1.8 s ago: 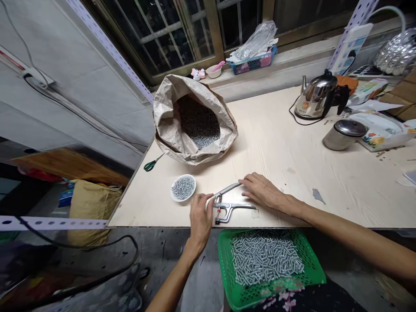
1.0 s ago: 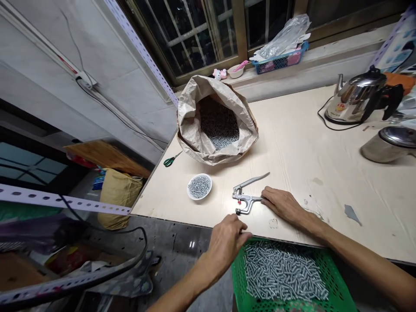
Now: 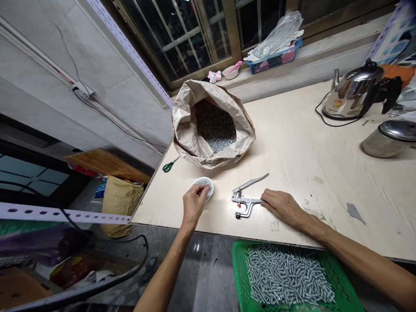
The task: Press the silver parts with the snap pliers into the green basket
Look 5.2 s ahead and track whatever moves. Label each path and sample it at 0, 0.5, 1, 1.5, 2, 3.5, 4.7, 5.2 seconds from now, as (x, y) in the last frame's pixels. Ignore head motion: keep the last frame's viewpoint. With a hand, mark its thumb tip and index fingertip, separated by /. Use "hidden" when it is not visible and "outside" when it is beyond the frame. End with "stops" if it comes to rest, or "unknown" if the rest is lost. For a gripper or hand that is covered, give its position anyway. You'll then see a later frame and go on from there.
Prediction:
silver snap pliers: (246, 199) (245, 204) (245, 208) (249, 214) (247, 213) (258, 209) (244, 208) (244, 208)
small silver part: hidden (235, 209) (238, 214) (241, 224) (240, 224) hidden hidden hidden
left hand: (210, 187)/(211, 188) (235, 211)/(237, 213) (242, 217)/(236, 225) (245, 225)/(233, 231) (245, 225)/(235, 230) (266, 209)/(263, 209) (236, 216)/(234, 221) (201, 182)/(203, 183)
right hand: (263, 201)/(264, 204) (264, 202)/(265, 207) (263, 204)/(265, 209) (265, 205)/(265, 204) (256, 185)/(258, 188) (269, 209)/(271, 210) (265, 182)/(263, 188) (264, 182)/(262, 187)

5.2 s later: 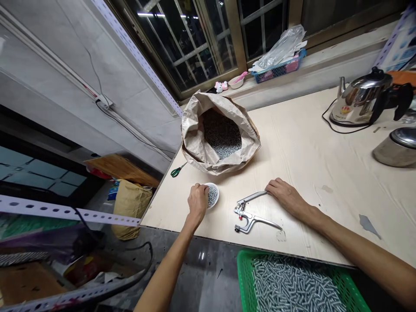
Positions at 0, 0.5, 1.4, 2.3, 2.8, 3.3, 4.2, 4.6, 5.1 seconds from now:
silver snap pliers: (250, 215) (249, 214) (250, 216) (251, 221) (250, 221) (261, 218) (250, 219) (248, 209) (248, 208)
small silver part: hidden hidden (240, 220) (241, 230) (241, 230) hidden hidden hidden hidden
left hand: (207, 187)/(209, 188) (210, 184)/(211, 185) (239, 221)/(240, 224) (242, 231)/(239, 237) (242, 231)/(239, 237) (265, 228)/(264, 204) (241, 224)/(236, 230) (236, 221)/(235, 227) (210, 194)/(212, 193)
right hand: (270, 189)/(268, 194) (270, 189)/(268, 194) (272, 220)/(273, 227) (271, 227)/(269, 222) (271, 229)/(259, 199) (271, 228)/(267, 212) (264, 221)/(265, 220) (261, 209)/(263, 211) (262, 206)/(264, 211)

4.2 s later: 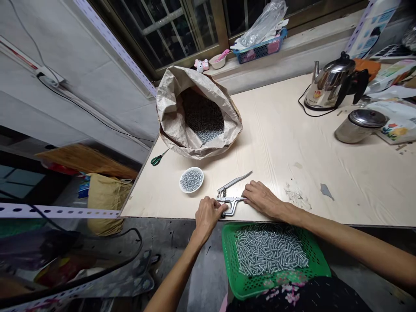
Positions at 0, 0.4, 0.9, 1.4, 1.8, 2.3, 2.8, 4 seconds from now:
silver snap pliers: (231, 198) (230, 190) (230, 189) (230, 189) (229, 189) (230, 190) (230, 190) (231, 198)
small silver part: hidden hidden hidden hidden hidden (221, 197) (222, 197) (226, 209)
left hand: (224, 204)/(219, 210) (219, 201)/(218, 207) (192, 179)/(195, 178) (193, 178)/(194, 181) (213, 199)/(213, 204) (221, 195)/(221, 197) (224, 196)/(222, 200) (230, 209)/(225, 215)
right hand: (244, 199)/(245, 198) (241, 188)/(244, 190) (242, 186)/(244, 190) (242, 186)/(244, 190) (242, 185)/(244, 189) (244, 185)/(245, 190) (244, 186)/(246, 191) (235, 169)/(235, 173)

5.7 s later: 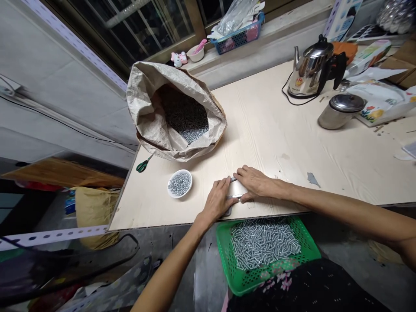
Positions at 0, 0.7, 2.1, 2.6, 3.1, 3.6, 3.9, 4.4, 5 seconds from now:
silver snap pliers: (233, 194) (230, 189) (228, 171) (227, 177) (225, 177) (226, 183) (223, 188) (225, 187) (226, 198)
small silver part: hidden hidden hidden hidden hidden hidden (217, 194) (220, 197) (222, 209)
left hand: (237, 198)/(234, 178) (231, 190)/(230, 181) (225, 197)/(227, 198) (181, 189)/(184, 189) (171, 179)/(173, 180) (190, 183)/(192, 184) (218, 193)/(218, 195) (222, 196)/(220, 201) (229, 211)/(217, 216)
right hand: (241, 200)/(236, 181) (239, 191)/(235, 183) (238, 172)/(238, 175) (235, 179)/(236, 179) (235, 179)/(236, 180) (234, 181)/(235, 182) (236, 183)/(233, 185) (234, 184)/(237, 187) (234, 196)/(233, 187)

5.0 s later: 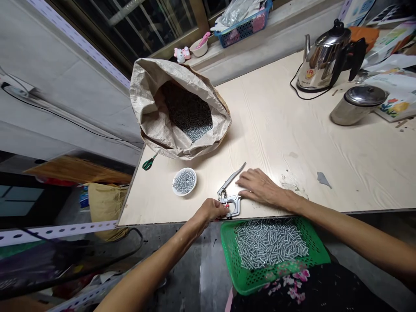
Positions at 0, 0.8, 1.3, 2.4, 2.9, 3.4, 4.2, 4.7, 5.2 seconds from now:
silver snap pliers: (231, 198) (234, 195) (243, 190) (231, 192) (229, 193) (229, 193) (229, 192) (228, 192) (229, 197)
small silver part: hidden hidden hidden hidden hidden hidden (216, 197) (222, 202) (225, 208)
left hand: (233, 210)/(221, 215) (235, 204)/(230, 203) (244, 193)/(243, 190) (224, 208)/(223, 214) (180, 184)/(183, 183) (187, 187)/(189, 188) (217, 197)/(218, 200) (223, 202)/(224, 205) (229, 208)/(224, 215)
right hand: (239, 195)/(238, 186) (246, 196)/(243, 183) (248, 190)/(251, 188) (243, 190)/(244, 193) (243, 189)/(243, 193) (242, 189)/(243, 193) (242, 188)/(244, 191) (242, 189)/(241, 193) (241, 191)/(244, 196)

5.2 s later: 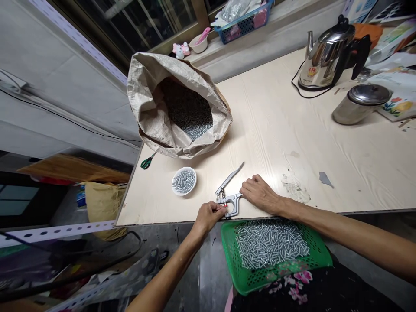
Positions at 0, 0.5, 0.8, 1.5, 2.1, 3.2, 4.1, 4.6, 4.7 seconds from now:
silver snap pliers: (229, 197) (233, 198) (236, 199) (237, 198) (242, 187) (232, 195) (230, 193) stops
left hand: (230, 208)/(225, 215) (233, 209)/(225, 217) (234, 209)/(226, 216) (236, 205)/(233, 196) (246, 189)/(245, 189) (224, 203)/(221, 212) (177, 190)/(181, 191) (205, 197)/(208, 200) (207, 199)/(210, 202)
right hand: (242, 191)/(245, 195) (242, 196)/(235, 171) (256, 206)/(243, 173) (256, 202)/(254, 191) (248, 186)/(251, 186) (244, 191)/(246, 194) stops

